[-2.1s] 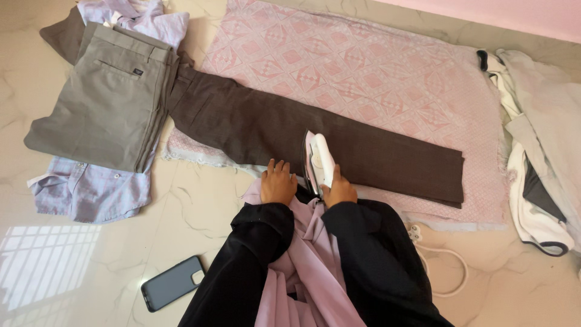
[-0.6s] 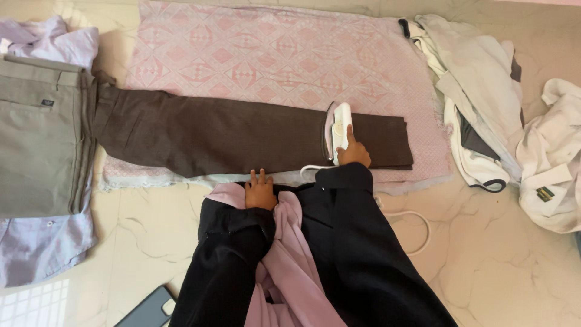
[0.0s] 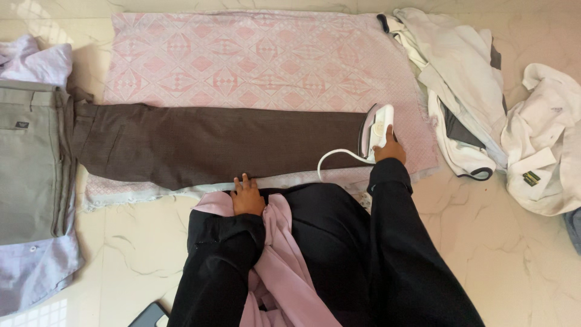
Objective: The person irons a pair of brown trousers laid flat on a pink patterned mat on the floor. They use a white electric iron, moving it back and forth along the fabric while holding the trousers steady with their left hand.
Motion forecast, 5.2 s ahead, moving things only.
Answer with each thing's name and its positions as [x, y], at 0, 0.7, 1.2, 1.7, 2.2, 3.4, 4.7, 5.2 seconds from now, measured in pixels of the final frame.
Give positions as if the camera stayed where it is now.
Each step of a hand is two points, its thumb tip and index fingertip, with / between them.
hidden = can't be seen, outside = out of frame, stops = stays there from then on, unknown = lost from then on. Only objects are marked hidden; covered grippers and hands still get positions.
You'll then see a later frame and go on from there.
white electric iron: [378, 130] [341, 130] [292, 137] [269, 157] [252, 140] [201, 145] [260, 155] [285, 136]
left hand: [261, 197]/[252, 177] [264, 195]/[250, 173] [262, 192]/[246, 175] [242, 192]/[229, 180] [230, 196]/[221, 192] stops
right hand: [374, 149]/[391, 125] [339, 149]/[353, 123] [293, 158]/[301, 129] [275, 180]/[278, 150] [259, 164]/[257, 133] [225, 158]/[209, 134] [268, 177]/[269, 147] [289, 157]/[295, 128]

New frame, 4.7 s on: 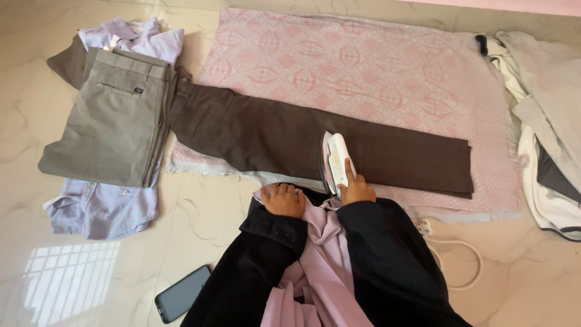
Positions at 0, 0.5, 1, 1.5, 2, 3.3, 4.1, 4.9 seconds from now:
white electric iron: [336, 163] [364, 149] [395, 145] [445, 161] [443, 188] [348, 155] [316, 163] [299, 159]
left hand: [299, 190]/[293, 189] [299, 191]/[292, 191] [297, 192]/[290, 191] [297, 192]/[290, 191] [296, 192]/[288, 190] [348, 274]/[347, 246] [313, 181]/[309, 167] [292, 178]/[288, 173]
right hand: [339, 186]/[347, 156] [363, 171]/[376, 144] [390, 165]/[409, 141] [435, 179]/[461, 160] [435, 207]/[460, 187] [343, 176]/[358, 148] [331, 182]/[335, 160] [316, 174]/[321, 157]

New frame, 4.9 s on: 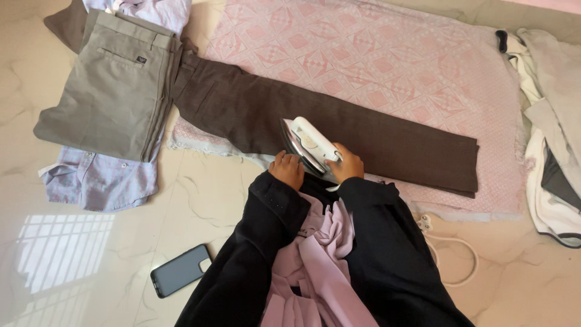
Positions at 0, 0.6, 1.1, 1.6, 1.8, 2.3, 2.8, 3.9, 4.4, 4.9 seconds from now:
white electric iron: [310, 144] [304, 155] [302, 123] [329, 120] [349, 123] [385, 127] [422, 146] [423, 176] [407, 151] [357, 134]
left hand: [300, 163]/[297, 157] [300, 162]/[298, 159] [299, 161]/[297, 159] [299, 161]/[298, 159] [299, 161]/[297, 160] [300, 162]/[298, 161] [300, 162]/[298, 161] [299, 163]/[297, 162] [305, 166]/[303, 162] [316, 175]/[319, 158]
right hand: [326, 161]/[333, 144] [322, 171]/[326, 152] [310, 143]/[320, 128] [335, 140]/[348, 128] [352, 145]/[366, 135] [383, 148]/[398, 142] [417, 166]/[432, 165] [417, 195]/[433, 194] [390, 164]/[405, 168] [358, 154]/[372, 142]

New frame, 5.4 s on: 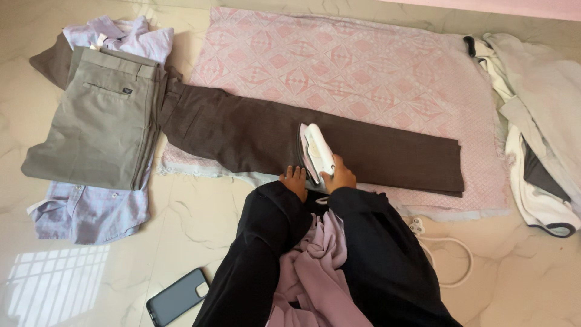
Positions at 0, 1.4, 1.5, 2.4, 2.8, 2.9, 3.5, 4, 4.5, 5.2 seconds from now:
white electric iron: [316, 154] [320, 153] [325, 139] [376, 152] [426, 154] [429, 157] [428, 162] [369, 144] [321, 143] [321, 153]
left hand: [305, 190]/[302, 168] [307, 193]/[303, 169] [307, 193]/[304, 169] [307, 198]/[305, 178] [306, 201]/[305, 177] [306, 200]/[305, 177] [306, 199]/[304, 176] [305, 196]/[302, 174] [307, 193]/[303, 184] [312, 195]/[304, 176]
right hand: [321, 173]/[334, 156] [328, 173]/[338, 151] [329, 157]/[341, 137] [376, 171]/[392, 156] [416, 170]/[439, 164] [420, 174]/[440, 170] [422, 181]/[443, 172] [365, 164]/[382, 148] [325, 163]/[338, 142] [327, 175]/[339, 154]

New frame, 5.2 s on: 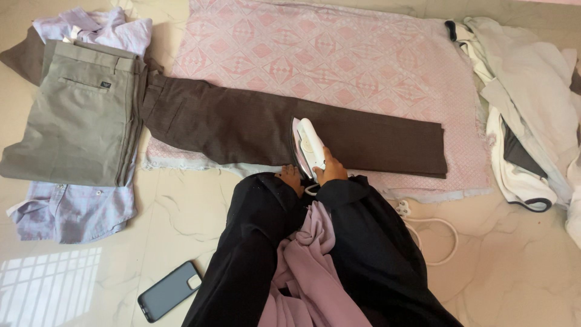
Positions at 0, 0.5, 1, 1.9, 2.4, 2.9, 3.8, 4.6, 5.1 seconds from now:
white electric iron: [308, 147] [303, 150] [304, 150] [345, 131] [408, 148] [385, 160] [309, 137] [318, 154] [316, 148]
left hand: [300, 190]/[292, 171] [301, 190]/[292, 169] [302, 187]/[291, 168] [299, 188]/[291, 167] [301, 180]/[285, 161] [273, 143]/[255, 150] [272, 145]/[253, 155] [312, 188]/[302, 160] [310, 187]/[299, 160]
right hand: [314, 170]/[325, 147] [315, 168]/[323, 146] [318, 166]/[325, 151] [355, 145]/[363, 134] [409, 164]/[423, 161] [391, 177]/[405, 167] [313, 156]/[324, 142] [323, 173]/[333, 143] [324, 169]/[333, 141]

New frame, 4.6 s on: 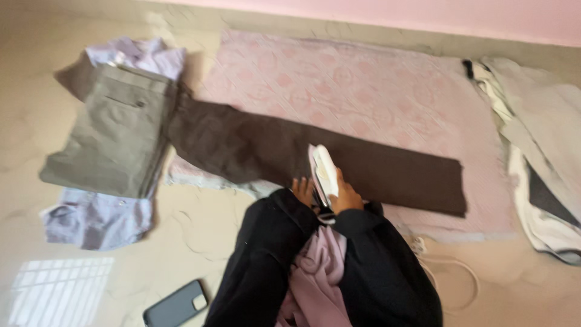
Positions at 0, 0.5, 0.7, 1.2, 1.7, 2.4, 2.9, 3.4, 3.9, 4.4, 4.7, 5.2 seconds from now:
white electric iron: [323, 174] [321, 167] [324, 166] [371, 164] [418, 182] [406, 198] [383, 169] [346, 156] [317, 147] [295, 170] [289, 139] [300, 172]
left hand: [316, 207]/[307, 178] [314, 206]/[305, 178] [313, 207]/[305, 179] [315, 207]/[307, 181] [315, 207]/[307, 182] [309, 207]/[302, 182] [305, 193]/[293, 177] [279, 168]/[255, 165] [246, 162]/[242, 164] [238, 171]/[236, 170] [258, 175]/[237, 172] [293, 200]/[284, 180]
right hand: [327, 193]/[338, 163] [328, 189]/[339, 162] [334, 184]/[346, 161] [380, 183]/[392, 165] [420, 202]/[434, 191] [408, 219]/[424, 204] [378, 189]/[396, 179] [339, 174]/[359, 162] [320, 168]/[334, 149] [305, 190]/[314, 166] [293, 158]/[304, 136] [309, 193]/[321, 171]

